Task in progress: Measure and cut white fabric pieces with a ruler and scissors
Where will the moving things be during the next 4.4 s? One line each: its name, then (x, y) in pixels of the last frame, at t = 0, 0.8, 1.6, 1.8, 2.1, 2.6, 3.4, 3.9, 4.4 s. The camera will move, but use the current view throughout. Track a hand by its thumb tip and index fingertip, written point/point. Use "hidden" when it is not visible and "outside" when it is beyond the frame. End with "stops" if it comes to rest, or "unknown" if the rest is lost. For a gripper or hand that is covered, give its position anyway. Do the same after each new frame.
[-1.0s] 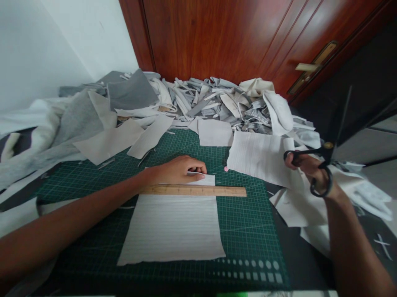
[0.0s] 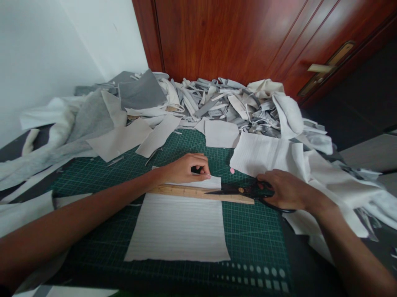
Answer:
black tailor scissors: (243, 191) (238, 189) stops
right hand: (262, 196)/(259, 189) (257, 192)/(257, 189) (256, 190)/(259, 189) stops

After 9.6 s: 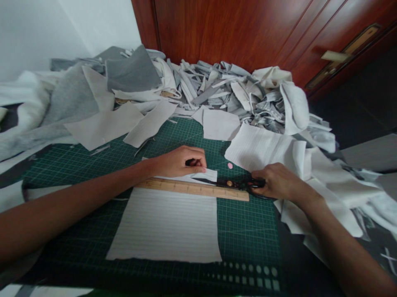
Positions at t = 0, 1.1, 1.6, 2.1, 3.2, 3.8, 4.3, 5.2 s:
black tailor scissors: (232, 184) (227, 181) (227, 180) (227, 180) (226, 181) (222, 182) (216, 181) (216, 181)
right hand: (252, 186)/(256, 187) (247, 185)/(252, 184) (246, 182)/(246, 180) (246, 181)/(249, 180) (244, 183)/(253, 186) (242, 185)/(249, 186) (236, 184)/(242, 184) (237, 183)/(244, 184)

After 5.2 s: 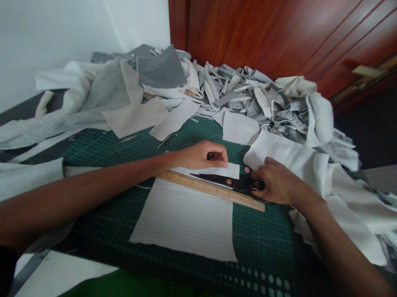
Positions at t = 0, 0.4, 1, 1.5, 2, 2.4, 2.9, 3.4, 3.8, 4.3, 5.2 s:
black tailor scissors: (230, 182) (226, 181) (227, 180) (224, 179) (224, 179) (222, 178) (222, 178) (218, 177) (217, 176) (212, 175) (207, 173)
narrow white fabric strip: (208, 169) (208, 169) (208, 169) (208, 169) (207, 169) (209, 168) (209, 167) (210, 167) (209, 165) (209, 165) (207, 160)
left hand: (229, 168)/(222, 168) (229, 168)/(223, 168) (229, 167)/(223, 168) (230, 167)/(223, 167) (229, 166)/(223, 166) (231, 166)/(225, 166) (231, 164)/(224, 165) (233, 164)/(226, 165) (232, 161)/(225, 162) (233, 160)/(226, 162) (232, 156)/(226, 157)
right hand: (252, 187)/(260, 189) (245, 183)/(255, 186) (248, 184)/(256, 187) (244, 183)/(253, 186) (243, 181)/(253, 187) (242, 183)/(251, 187) (241, 184)/(249, 186) (238, 183)/(249, 187) (237, 183)/(246, 185) (231, 183)/(236, 182) (227, 183)/(238, 185)

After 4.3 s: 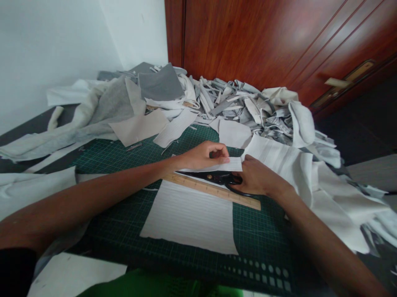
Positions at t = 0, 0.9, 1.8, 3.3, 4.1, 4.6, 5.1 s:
black tailor scissors: (212, 177) (207, 175) (202, 174) (247, 160) (250, 162) stops
wooden ruler: (209, 190) (209, 190) (209, 190) (209, 190) (211, 187) (210, 181) (207, 180)
narrow white fabric strip: (210, 166) (208, 162) (205, 156) (164, 120) (169, 114) stops
left hand: (230, 161)/(224, 163) (229, 158)/(223, 159) (229, 151)/(223, 152) (185, 118)/(193, 107) (197, 180)/(202, 174) (199, 179)/(200, 175) (194, 180)/(202, 179)
right hand: (230, 183)/(234, 182) (226, 183)/(236, 185) (220, 179)/(231, 182) (260, 168)/(268, 173) (262, 173)/(267, 174) stops

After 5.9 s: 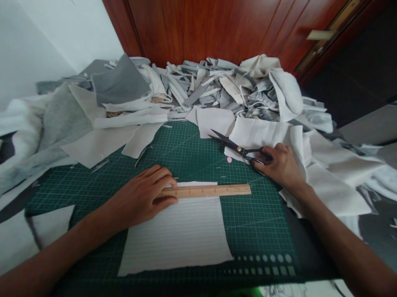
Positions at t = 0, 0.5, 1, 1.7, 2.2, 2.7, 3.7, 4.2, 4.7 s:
black tailor scissors: (241, 151) (242, 154) (239, 158) (230, 163) (230, 161) (249, 176) (252, 182) (246, 176) (244, 168)
wooden ruler: (189, 192) (190, 192) (190, 191) (190, 191) (185, 192) (182, 192) (182, 193) (181, 191) (165, 159)
white ribbed fabric square: (176, 228) (176, 228) (176, 228) (176, 228) (176, 228) (175, 227) (172, 228) (172, 227) (166, 190)
left hand: (175, 196)/(175, 190) (174, 196)/(171, 195) (172, 194)/(174, 186) (161, 176)/(169, 176) (191, 185)/(195, 181) (201, 186)/(202, 185) (204, 188)/(202, 191) (200, 195)/(198, 189) (173, 162)/(168, 161)
right hand: (253, 160)/(260, 161) (256, 162)/(262, 159) (255, 164)/(262, 159) (246, 169)/(251, 165) (245, 169)/(251, 166) (268, 182)/(274, 177) (270, 188)/(272, 180) (264, 182)/(274, 179) (260, 176)/(271, 174)

